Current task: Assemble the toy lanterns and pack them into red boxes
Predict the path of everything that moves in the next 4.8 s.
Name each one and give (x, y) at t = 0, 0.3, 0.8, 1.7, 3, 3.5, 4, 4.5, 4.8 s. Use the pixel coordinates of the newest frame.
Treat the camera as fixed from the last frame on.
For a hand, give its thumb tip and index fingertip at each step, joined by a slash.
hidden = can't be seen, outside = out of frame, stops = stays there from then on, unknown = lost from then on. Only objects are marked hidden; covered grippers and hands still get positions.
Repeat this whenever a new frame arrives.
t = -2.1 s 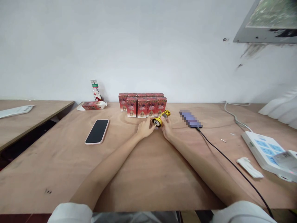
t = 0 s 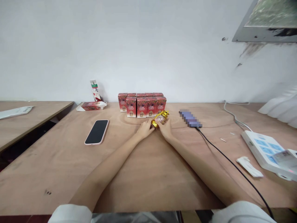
gold toy lantern: (160, 118) (160, 118) (165, 118) (165, 118) (122, 116) stops
red lantern box: (131, 107) (131, 107) (131, 107) (131, 107) (131, 107) (131, 107) (131, 108) (130, 104) (137, 103)
left hand: (153, 128)/(155, 122) (151, 126)/(155, 121) (154, 125)/(155, 127) (159, 139)/(157, 129) (126, 121)/(121, 117) (125, 121)/(119, 118) (127, 123)/(118, 118) (126, 125)/(119, 120) (128, 132)/(124, 126)
right hand: (155, 120)/(163, 118) (157, 119)/(164, 118) (166, 114)/(163, 117) (164, 115)/(166, 118) (140, 130)/(139, 121) (133, 112)/(132, 101) (131, 105)/(128, 98) (129, 101)/(128, 93) (142, 102)/(151, 91)

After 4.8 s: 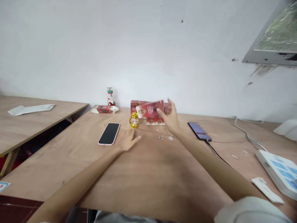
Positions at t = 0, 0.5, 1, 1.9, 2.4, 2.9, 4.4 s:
red lantern box: (150, 110) (143, 137) (141, 135) (143, 133) (110, 111) (113, 130) (107, 129)
left hand: (138, 136)/(134, 130) (139, 137)/(138, 133) (133, 132)/(133, 133) (135, 133)/(131, 125) (119, 116)/(100, 103) (130, 136)/(128, 126) (117, 127)/(121, 125)
right hand: (156, 109)/(165, 99) (156, 137)/(153, 132) (159, 138)/(154, 137) unknown

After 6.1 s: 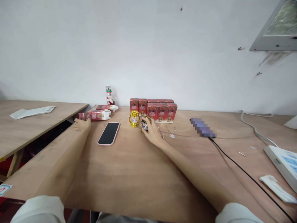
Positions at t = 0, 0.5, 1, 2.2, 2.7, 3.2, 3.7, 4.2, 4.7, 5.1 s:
bronze toy lantern: (145, 125) (145, 125) (144, 128) (138, 130) (141, 133) (141, 132) (140, 132) (128, 130) (136, 139) (135, 139)
red lantern box: (97, 115) (101, 114) hidden (102, 110) stops
right hand: (144, 129)/(141, 118) (144, 130)/(142, 120) (143, 130)/(143, 121) (149, 130)/(147, 133) (155, 126)/(155, 128) (156, 127)/(157, 129) (155, 125)/(154, 128) (180, 129)/(180, 130) (147, 140)/(144, 140) (151, 133)/(149, 136)

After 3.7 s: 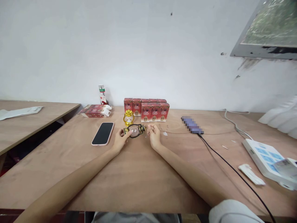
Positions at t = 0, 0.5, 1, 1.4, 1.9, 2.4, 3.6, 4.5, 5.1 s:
bronze toy lantern: (135, 131) (123, 130) (131, 138) (129, 138) (130, 138) (131, 140) (132, 138) stops
left hand: (133, 132)/(127, 133) (130, 132)/(122, 124) (134, 140)/(135, 132) (132, 140)/(133, 133) (135, 143)/(134, 134) (135, 143)/(134, 135) (135, 142)/(134, 132) (138, 143)/(138, 132) (137, 143)/(137, 133)
right hand: (149, 124)/(148, 127) (172, 127)/(172, 129) (141, 138)/(139, 139) (146, 132)/(144, 135) (146, 127)/(145, 129) (138, 142)/(135, 142) (165, 133)/(163, 134) (141, 140)/(137, 142) (140, 141)/(137, 141)

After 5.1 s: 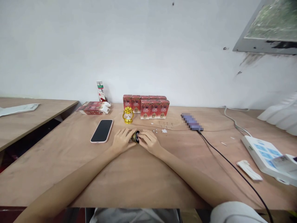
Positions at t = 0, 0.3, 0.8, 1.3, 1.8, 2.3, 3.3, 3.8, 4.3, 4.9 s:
bronze toy lantern: (133, 136) (132, 136) (132, 133) (133, 133) (138, 120) (134, 113) (136, 117) stops
red lantern box: (145, 110) (145, 110) (145, 110) (145, 110) (145, 110) (145, 110) (148, 102) (137, 131) (140, 130) (141, 131)
left hand: (137, 141)/(136, 130) (137, 140)/(133, 133) (135, 137)/(134, 129) (135, 135)/(143, 134) (142, 129)/(146, 128) (140, 121)/(146, 118) (150, 107)/(144, 94) (127, 129)/(125, 126) (119, 125)/(121, 130) (125, 133)/(128, 133)
right hand: (139, 138)/(136, 138) (140, 137)/(138, 139) (142, 133)/(142, 133) (138, 136)/(135, 134) (161, 122)/(160, 126) (160, 123)/(156, 121) (148, 128)/(147, 125) (146, 129)/(144, 126) (152, 124)/(145, 129) (152, 124)/(147, 126)

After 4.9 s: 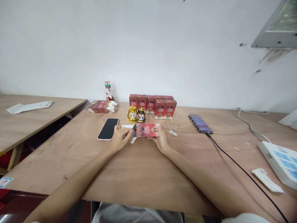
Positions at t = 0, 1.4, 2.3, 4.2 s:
black toy lantern: hidden (110, 117) (124, 128) (125, 131)
red lantern box: (147, 130) (153, 121) (141, 184) (141, 184)
left hand: (131, 132)/(134, 131) (101, 111)/(101, 112) (131, 136)/(138, 130) (146, 145)/(145, 135)
right hand: (158, 124)/(153, 126) (165, 123)/(158, 123) (149, 133)/(146, 130) (151, 143)/(147, 123)

